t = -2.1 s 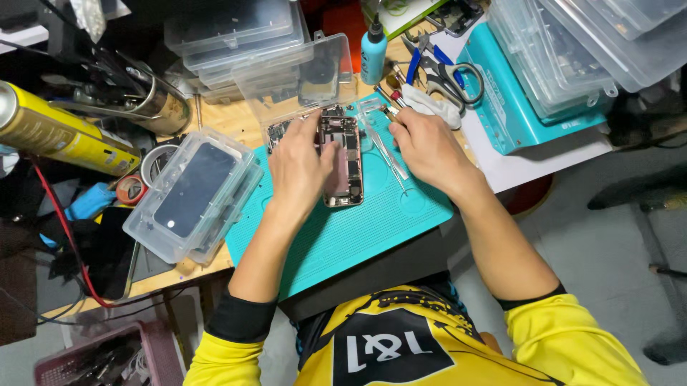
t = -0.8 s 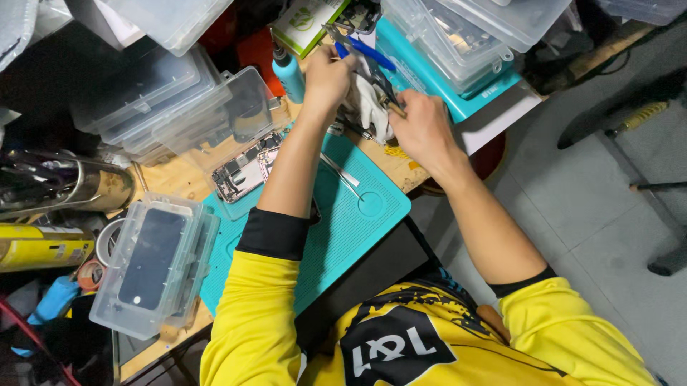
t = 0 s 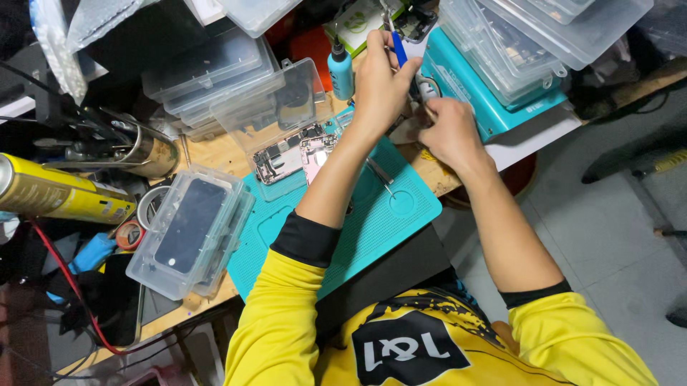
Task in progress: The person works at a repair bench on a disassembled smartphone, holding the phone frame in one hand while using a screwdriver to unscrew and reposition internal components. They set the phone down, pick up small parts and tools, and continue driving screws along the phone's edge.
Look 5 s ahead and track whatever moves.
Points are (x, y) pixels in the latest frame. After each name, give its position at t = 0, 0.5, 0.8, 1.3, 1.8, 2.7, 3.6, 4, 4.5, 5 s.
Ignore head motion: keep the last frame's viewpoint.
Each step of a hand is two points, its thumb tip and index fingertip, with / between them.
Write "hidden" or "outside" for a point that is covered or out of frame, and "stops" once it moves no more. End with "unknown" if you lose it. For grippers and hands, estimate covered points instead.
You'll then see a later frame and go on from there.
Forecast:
brass precision screwdriver: (427, 112) (425, 73) (433, 65) (412, 60) (398, 85) (405, 98) (430, 104) (419, 99) (422, 100) (422, 104)
blue-handled cutters: (397, 45) (388, 60) (396, 66) (383, 54) (372, 77) (378, 66) stops
white tissue: (408, 123) (405, 75) (411, 63) (399, 66) (392, 74) (379, 87) (402, 88) (387, 87) (389, 89) (390, 58)
black-handled scissors: (416, 86) (409, 88) (403, 90) (366, 55) (366, 55) (366, 55) (379, 57) stops
left hand: (420, 53)/(395, 38) (401, 69)/(397, 64) (398, 85)/(403, 71) (379, 129)/(389, 110) (368, 114)/(374, 108) (377, 116)/(377, 117) (390, 109)/(395, 102) (398, 108)/(387, 100) (392, 93)/(390, 93) (390, 82)/(385, 78)
right hand: (417, 125)/(425, 118) (405, 86)/(408, 81) (417, 75)/(421, 72) (405, 68)/(411, 65) (385, 92)/(392, 76) (396, 114)/(410, 106) (417, 108)/(430, 101) (406, 110)/(419, 96) (414, 100)/(424, 102) (418, 81)/(413, 80)

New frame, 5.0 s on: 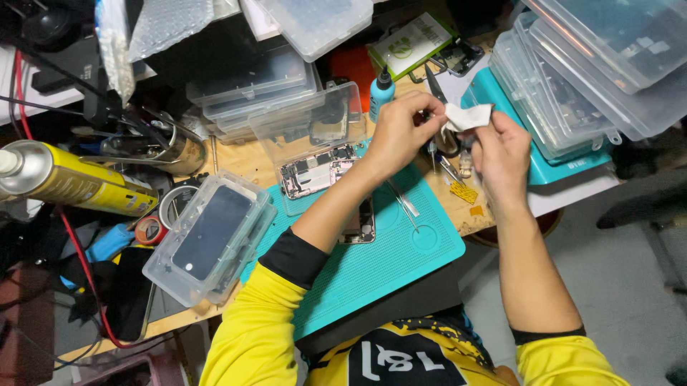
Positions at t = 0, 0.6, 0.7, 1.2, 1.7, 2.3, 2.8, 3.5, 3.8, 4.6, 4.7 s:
brass precision screwdriver: (469, 139) (468, 144) (471, 145) (502, 139) (484, 130) (469, 184) (469, 118) (466, 135) (502, 139) (486, 146) (480, 143)
white tissue: (468, 116) (479, 124) (481, 125) (490, 131) (470, 148) (460, 133) stops
black-handled scissors: (438, 94) (442, 101) (442, 99) (442, 99) (436, 103) (440, 106) (438, 114) (435, 114) (443, 111) (436, 104) (436, 104)
gray screwdriver with red cap: hidden (425, 105) (426, 108) (440, 107) hidden hidden hidden hidden (432, 129) hidden hidden
left hand: (444, 118)/(439, 113) (439, 138)/(445, 130) (439, 145)/(452, 132) (457, 151)/(461, 137) (434, 141)/(441, 134) (445, 144)/(450, 139) (433, 160)/(444, 145) (430, 159)/(440, 139) (452, 153)/(459, 145) (449, 164)/(448, 157) (460, 150)/(452, 144)
right hand: (472, 120)/(466, 116) (454, 156)/(473, 148) (462, 153)/(474, 146) (493, 139)/(500, 131) (472, 135)/(485, 119) (472, 196)/(479, 190) (471, 131)/(479, 120) (471, 144)/(480, 144) (494, 140)/(507, 142) (470, 150)/(480, 141) (469, 145)/(472, 145)

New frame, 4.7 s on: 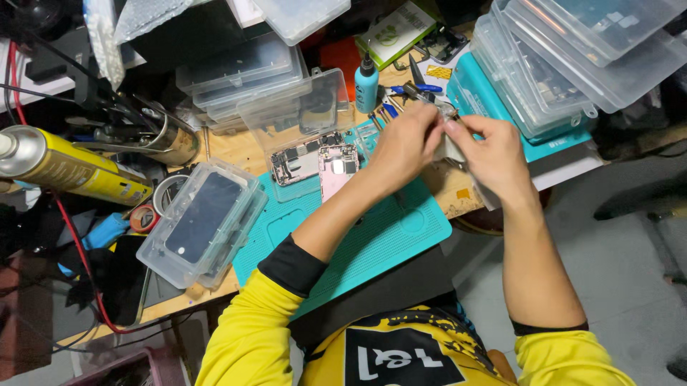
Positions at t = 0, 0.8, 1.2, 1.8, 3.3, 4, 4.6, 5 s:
pink opened phone frame: (340, 174) (344, 184) (323, 165) (288, 166) (285, 152) (289, 153) (290, 152) (271, 161)
brass precision screwdriver: (459, 123) (367, 126) (388, 114) (354, 149) (327, 161) (338, 162) (347, 161) (380, 140)
left hand: (440, 131)/(432, 126) (325, 176)/(309, 163) (293, 164)/(298, 149) (279, 157)/(282, 139) (290, 161)/(283, 143) (299, 164)/(292, 145) (299, 164)/(293, 144) (278, 159)/(267, 138)
right hand: (448, 125)/(452, 127) (357, 129)/(365, 149) (395, 99)/(380, 113) (346, 159)/(338, 142) (311, 160)/(309, 153) (319, 161)/(314, 154) (328, 166)/(321, 152) (368, 149)/(359, 139)

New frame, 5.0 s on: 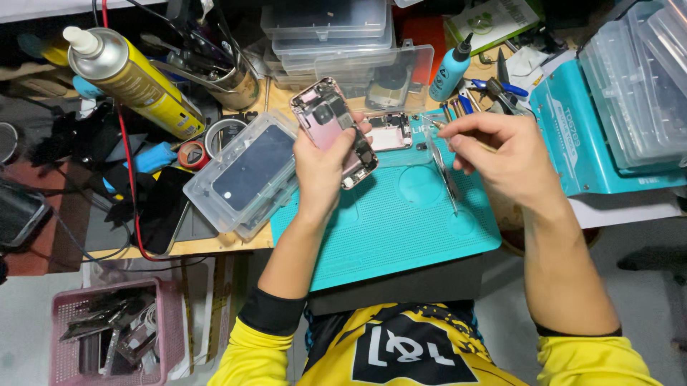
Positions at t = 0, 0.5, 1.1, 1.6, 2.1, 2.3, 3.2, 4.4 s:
pink opened phone frame: (334, 132) (307, 141) (328, 142) (331, 139) (333, 139) (333, 140) (351, 132) (353, 129)
brass precision screwdriver: (464, 137) (414, 120) (424, 96) (410, 144) (408, 148) (405, 149) (397, 136) (403, 132)
left hand: (349, 131)/(342, 107) (311, 137)/(312, 118) (329, 144)/(332, 117) (353, 153)/(350, 119) (357, 152)/(353, 118) (358, 152)/(352, 118) (354, 129)/(367, 112) (373, 157)/(372, 121)
right hand: (449, 143)/(441, 130) (411, 133)/(399, 125) (412, 114)/(411, 116) (391, 154)/(413, 119) (389, 156)/(411, 118) (386, 157)/(409, 124) (386, 143)/(387, 112) (388, 151)/(395, 97)

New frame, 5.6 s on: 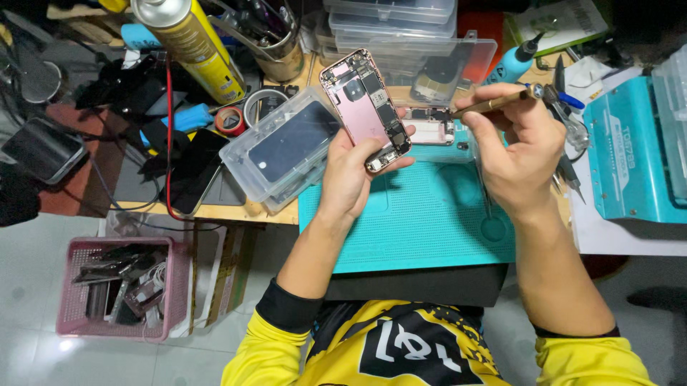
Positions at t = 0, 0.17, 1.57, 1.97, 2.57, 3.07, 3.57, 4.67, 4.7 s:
pink opened phone frame: (365, 110) (344, 110) (382, 104) (396, 101) (413, 102) (417, 98) (415, 96) (404, 91) (402, 92)
brass precision screwdriver: (494, 104) (462, 100) (459, 147) (468, 131) (487, 115) (494, 118) (492, 120) (491, 115) (495, 115)
left hand: (379, 137)/(390, 104) (359, 139)/(368, 107) (411, 142)/(409, 101) (424, 137)/(427, 106) (437, 142)/(439, 107) (442, 138)/(442, 101) (443, 134)/(443, 94) (432, 130)/(434, 95) (428, 131)/(430, 95)
right hand: (468, 116)/(487, 92) (450, 114)/(454, 106) (441, 147)/(474, 119) (449, 143)/(481, 96) (457, 130)/(486, 67) (467, 132)/(501, 77) (466, 130)/(504, 77) (463, 124)/(516, 65) (467, 126)/(526, 64)

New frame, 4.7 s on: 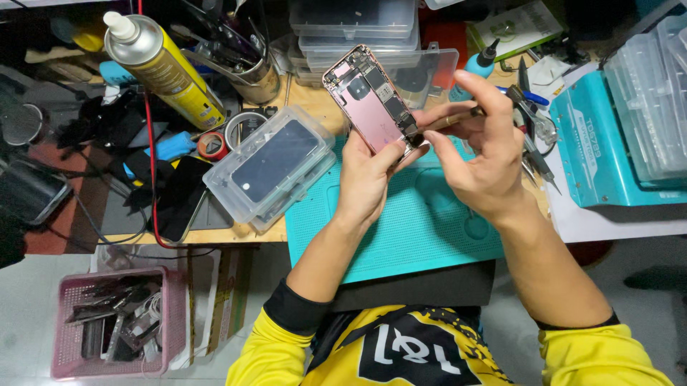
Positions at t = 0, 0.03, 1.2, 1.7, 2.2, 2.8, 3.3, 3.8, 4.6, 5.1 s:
pink opened phone frame: (372, 103) (371, 104) (341, 104) (355, 100) (356, 101) (358, 115) (368, 118) (375, 115) (373, 110) (370, 107)
brass precision screwdriver: (451, 119) (454, 118) (458, 142) (452, 148) (450, 144) (439, 138) (440, 135) (449, 137) (454, 131) (456, 126)
left hand: (402, 137)/(401, 104) (399, 138)/(397, 104) (373, 140)/(384, 112) (388, 134)/(402, 112) (393, 135)/(403, 112) (397, 142)/(395, 118) (405, 144)/(406, 124) (411, 141)/(417, 119) (409, 139)/(408, 113) (406, 134)/(411, 112)
right hand: (428, 129)/(466, 71) (431, 130)/(475, 70) (434, 149)/(468, 116) (436, 150)/(459, 121) (433, 146)/(458, 119) (425, 150)/(448, 101) (429, 142)/(430, 94) (442, 143)/(447, 93) (438, 138)/(465, 84) (437, 137)/(462, 87)

